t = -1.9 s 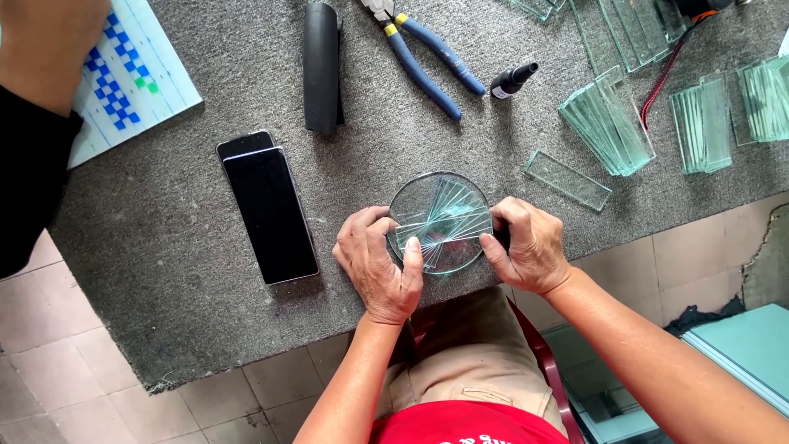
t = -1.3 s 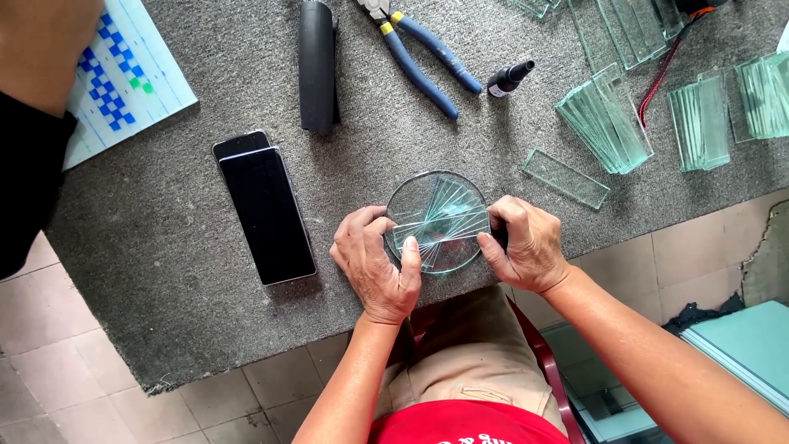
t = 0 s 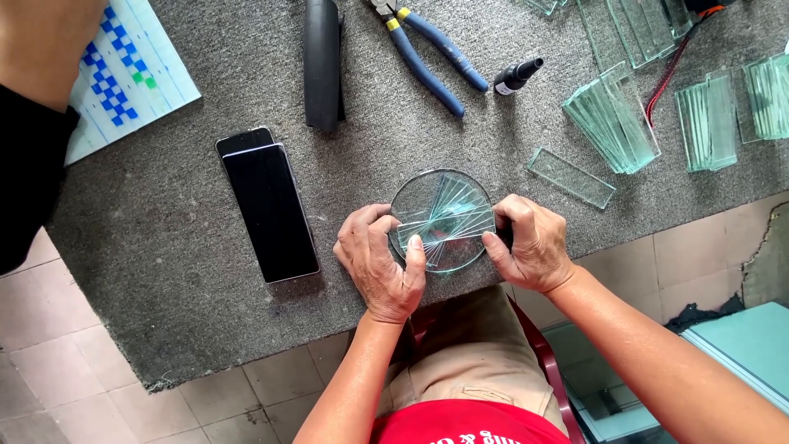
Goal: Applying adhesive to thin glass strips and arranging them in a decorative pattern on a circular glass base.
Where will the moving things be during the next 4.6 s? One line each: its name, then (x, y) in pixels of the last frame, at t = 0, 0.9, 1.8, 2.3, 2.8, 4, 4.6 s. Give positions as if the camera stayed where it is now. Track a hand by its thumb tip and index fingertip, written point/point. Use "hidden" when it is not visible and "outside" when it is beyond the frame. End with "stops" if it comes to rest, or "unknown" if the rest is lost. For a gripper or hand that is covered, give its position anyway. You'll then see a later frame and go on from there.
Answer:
left hand: (416, 239)/(399, 230) (419, 246)/(396, 225) (392, 300)/(364, 261) (390, 304)/(373, 291) (415, 298)/(378, 291) (398, 248)/(384, 237) (415, 237)/(398, 230)
right hand: (486, 236)/(495, 212) (486, 242)/(499, 212) (534, 220)/(525, 216) (545, 253)/(542, 259) (544, 251)/(538, 254) (515, 219)/(510, 219) (496, 212)/(494, 216)

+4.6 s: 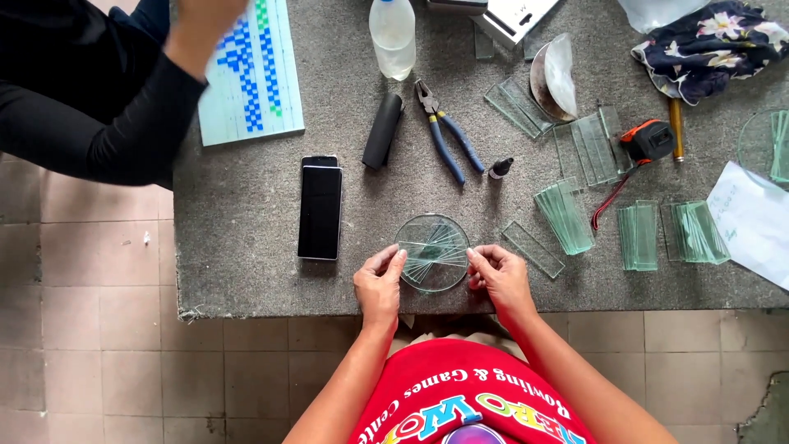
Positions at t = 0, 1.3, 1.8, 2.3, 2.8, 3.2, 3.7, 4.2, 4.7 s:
left hand: (409, 251)/(399, 245) (408, 253)/(397, 244) (407, 253)/(397, 244) (407, 253)/(397, 244) (408, 253)/(397, 244) (408, 253)/(398, 244) (389, 248)/(392, 243) (389, 248)/(392, 242) (381, 254)/(384, 246)
right hand: (468, 250)/(468, 256) (465, 251)/(467, 256) (465, 252)/(467, 257) (464, 251)/(467, 257) (467, 251)/(468, 257) (467, 253)/(468, 257) (474, 247)/(467, 255) (491, 258)/(484, 260) (537, 270)/(551, 254)

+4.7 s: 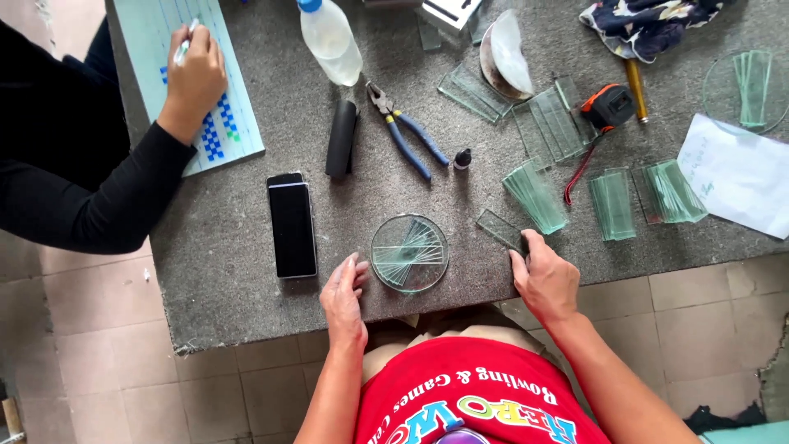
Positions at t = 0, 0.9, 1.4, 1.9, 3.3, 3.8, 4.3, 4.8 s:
thin clear glass strip: (507, 233) (525, 245) (590, 217) (535, 250) (549, 240) (549, 242) (536, 240) (657, 231)
thin clear glass strip: (507, 234) (525, 245) (589, 217) (533, 250) (544, 240) (534, 242) (513, 244) (521, 251)
left hand: (352, 262)/(356, 254) (485, 287)/(486, 277) (494, 293)/(493, 283) (529, 237)/(533, 221) (548, 258)/(554, 222) (543, 261)/(552, 224) (515, 235)/(517, 224) (514, 245)/(518, 250)
right hand: (512, 254)/(524, 236) (529, 269)/(527, 269) (586, 242)/(600, 237) (550, 248)/(560, 236) (567, 279)/(581, 241) (559, 279)/(579, 248) unknown

